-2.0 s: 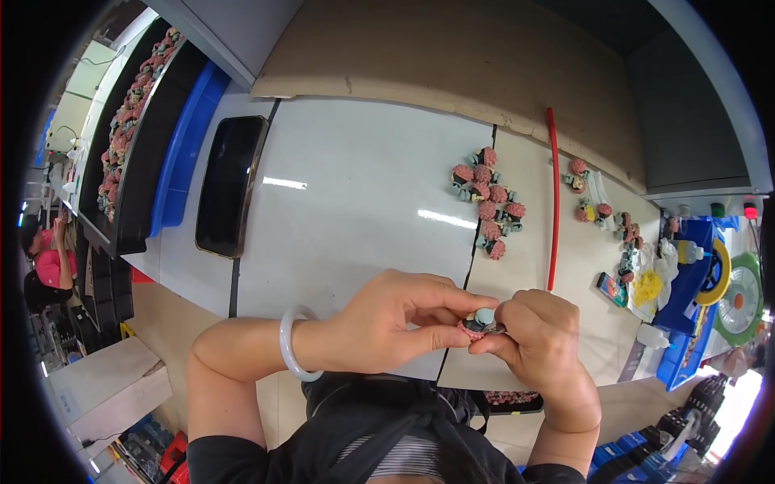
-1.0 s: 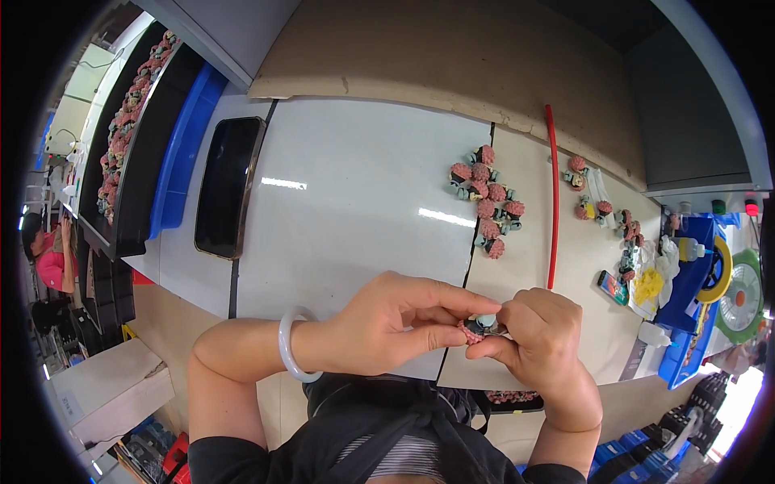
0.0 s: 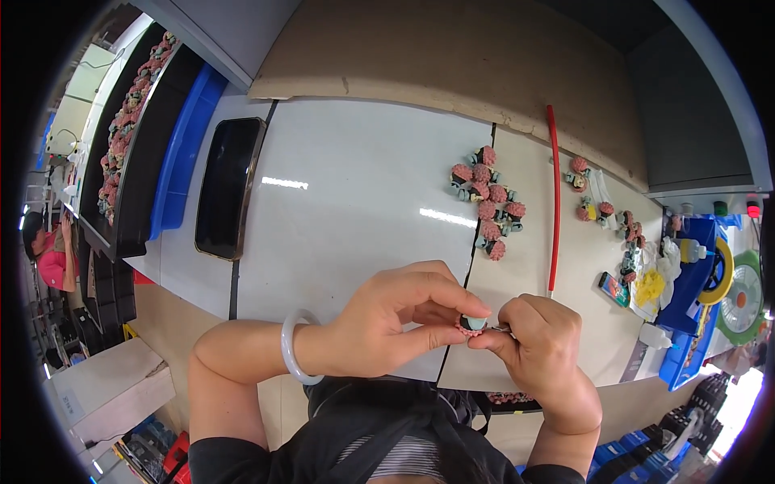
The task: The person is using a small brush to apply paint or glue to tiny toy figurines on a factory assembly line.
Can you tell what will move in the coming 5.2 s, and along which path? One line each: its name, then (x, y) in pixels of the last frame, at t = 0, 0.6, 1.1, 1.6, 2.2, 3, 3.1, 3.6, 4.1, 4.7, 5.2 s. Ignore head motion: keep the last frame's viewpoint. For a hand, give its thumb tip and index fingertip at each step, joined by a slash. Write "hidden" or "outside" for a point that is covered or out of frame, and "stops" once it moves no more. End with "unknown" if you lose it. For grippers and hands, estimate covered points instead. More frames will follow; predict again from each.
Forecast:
small pink-haired figurine: (473, 324) (474, 312) (473, 326) (471, 327) (472, 330) (468, 333) (465, 334) (460, 335) (468, 341) (462, 305) (470, 323)
red-handled paintbrush: (557, 212) (557, 212) (557, 212) (557, 212) (557, 212) (557, 212) (557, 212) (557, 212) (557, 212) (638, 370) (632, 261)
small dark craft knife: (505, 329) (507, 314) (500, 327) (498, 331) (497, 334) (500, 338) (498, 338) (489, 339) (493, 342) (573, 334) (598, 285)
left hand: (455, 342)/(484, 309) (456, 325)/(479, 294) (460, 340)/(488, 297) (461, 353)/(485, 307) (462, 357)/(485, 310) (464, 363)/(481, 316) (465, 365)/(481, 316) (465, 364)/(481, 317) (463, 367)/(479, 325) (459, 328)/(468, 298) (460, 337)/(472, 309)
right hand: (464, 345)/(511, 327) (495, 310)/(509, 304) (471, 339)/(507, 329) (472, 339)/(507, 331) (467, 344)/(502, 332) (468, 346)/(506, 338) (467, 349)/(505, 338) (464, 348)/(499, 339) (461, 355)/(500, 341) (590, 334)/(600, 335) (577, 271)/(589, 268)

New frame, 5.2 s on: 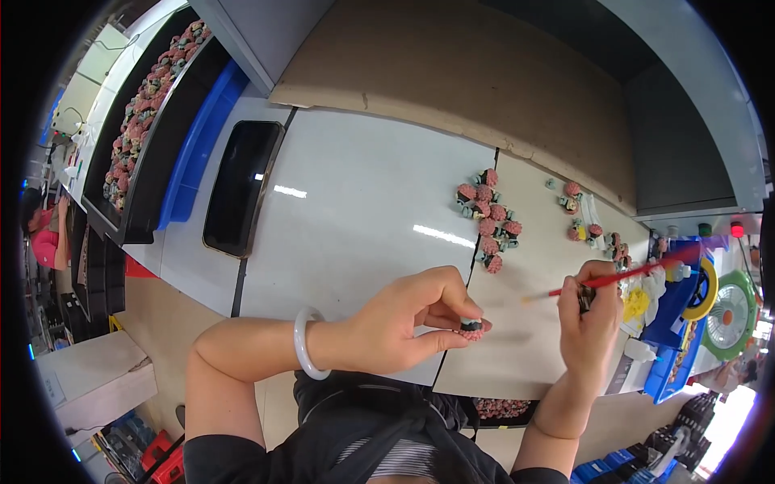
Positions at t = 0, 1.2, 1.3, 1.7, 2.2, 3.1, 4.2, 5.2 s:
red-handled paintbrush: (618, 277) (547, 237) (547, 237) (547, 237) (547, 237) (547, 237) (547, 237) (598, 358)
small dark craft knife: (586, 299) (494, 329) (490, 331) (485, 331) (485, 327) (484, 328) (489, 329) (552, 346)
left hand: (461, 341)/(474, 315) (456, 336)/(480, 321) (455, 336)/(479, 321) (451, 333)/(474, 322) (450, 331)/(475, 321) (449, 333)/(476, 313) (459, 348)/(489, 307) (457, 332)/(471, 311)
right hand: (567, 286)/(579, 283) (472, 335)/(498, 334) (473, 335)/(498, 333) (466, 333)/(499, 335) (471, 334)/(496, 332) (472, 333)/(495, 331) (466, 338)/(496, 332) (568, 329)/(582, 339)

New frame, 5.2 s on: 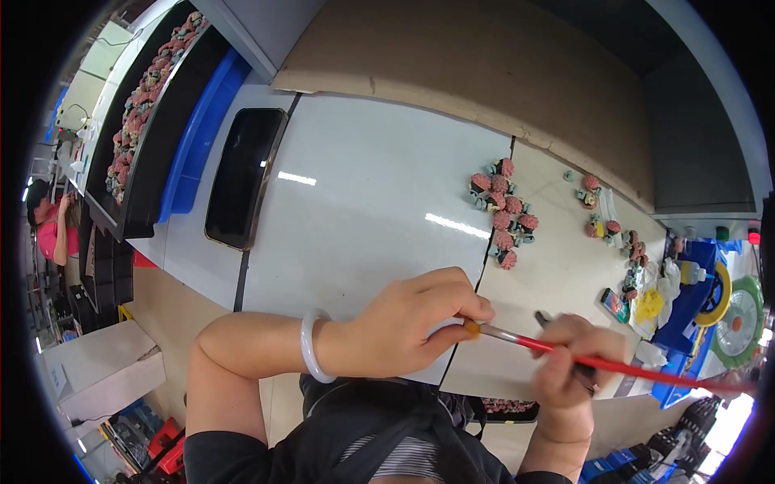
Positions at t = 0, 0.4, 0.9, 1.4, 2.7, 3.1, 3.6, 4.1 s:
small pink-haired figurine: (473, 322) (486, 320) (475, 291) hidden hidden hidden hidden hidden
small pink-haired figurine: (480, 185) (480, 185) (480, 185) (480, 185) (490, 323) (490, 332) stops
red-handled paintbrush: (615, 367) (643, 272) (559, 224) (566, 227) stops
small dark craft knife: (567, 351) (607, 297) (568, 253) (577, 266) (579, 327) (516, 345) (505, 344) (504, 340)
left hand: (467, 331)/(483, 310) (471, 339)/(492, 306) (462, 314)/(487, 275) (156, 97)/(148, 60) (471, 349)/(499, 301) (468, 356)/(500, 316) (466, 364)/(497, 325) (469, 361)/(500, 319)
right hand: (585, 333)/(598, 344) (592, 277)/(603, 274) (556, 258)/(572, 242) (561, 270)/(575, 257) (566, 332)/(555, 317) (502, 346)/(517, 336) (473, 357)/(507, 340) (473, 352)/(503, 336)

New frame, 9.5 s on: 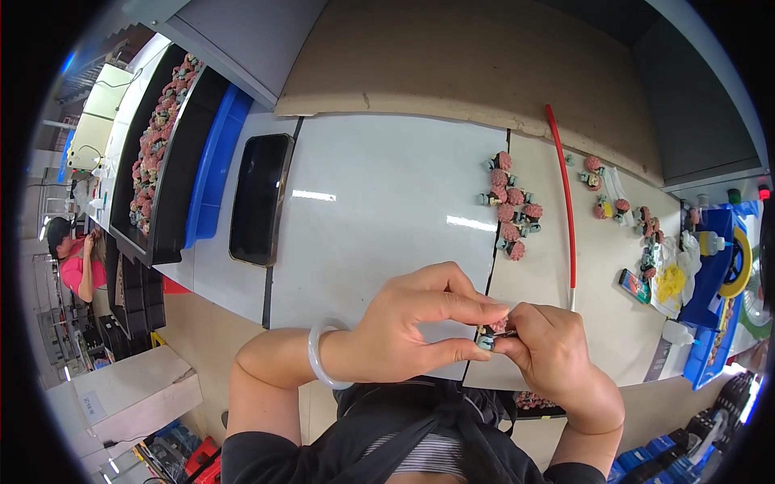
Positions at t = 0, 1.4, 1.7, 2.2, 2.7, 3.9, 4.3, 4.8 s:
small pink-haired figurine: (490, 333) (486, 302) (481, 299) (478, 306) (489, 310) (490, 323) (489, 329) (489, 331)
red-handled paintbrush: (569, 212) (569, 212) (625, 222) (641, 369) (560, 205) stops
small dark craft knife: (513, 333) (585, 272) (590, 287) (584, 343) (577, 305) (520, 330) stops
left hand: (475, 351)/(501, 315) (480, 333)/(494, 284) (475, 319)/(494, 277) (480, 328)/(488, 293) (479, 336)/(504, 295) (489, 355)/(507, 304) (486, 355)/(508, 309) (488, 360)/(512, 309)
right hand: (483, 346)/(515, 329) (555, 280)/(578, 277) (583, 283)/(592, 274) (579, 308)/(593, 312) (553, 293)/(564, 291) (486, 345)/(515, 329) stops

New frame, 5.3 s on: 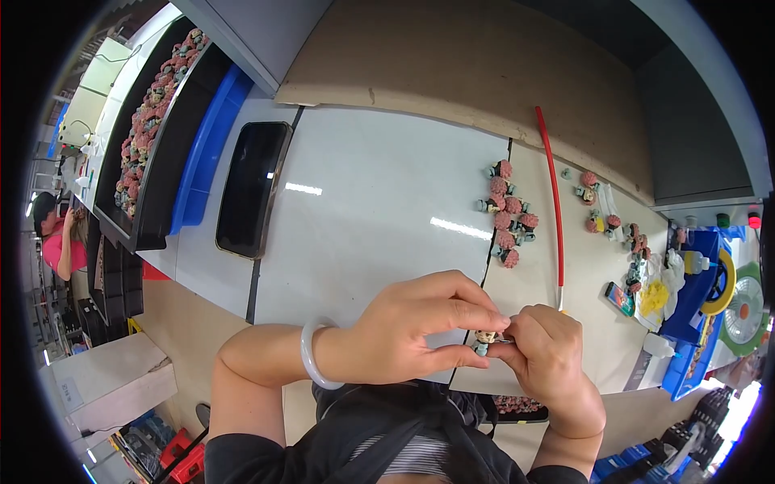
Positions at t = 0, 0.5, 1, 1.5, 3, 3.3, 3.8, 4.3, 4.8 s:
small pink-haired figurine: (484, 340) (482, 339) (477, 315) (470, 314) (488, 330) (486, 331) (480, 337) stops
red-handled paintbrush: (558, 217) (558, 217) (558, 217) (639, 348) (551, 201) stops
small dark craft knife: (510, 341) (504, 338) (570, 275) (598, 347) (517, 335) (517, 337) (510, 339) stops
left hand: (480, 364)/(504, 322) (478, 364)/(502, 322) (477, 334)/(488, 294) (469, 322)/(469, 300) (479, 350)/(494, 310) (478, 349)/(495, 310) (476, 354)/(493, 317) stops
right hand: (481, 349)/(514, 339) (477, 353)/(505, 339) (567, 277)/(577, 269) (557, 322)/(569, 322) (484, 341)/(515, 331) (481, 345)/(518, 334) (479, 350)/(515, 338) stops

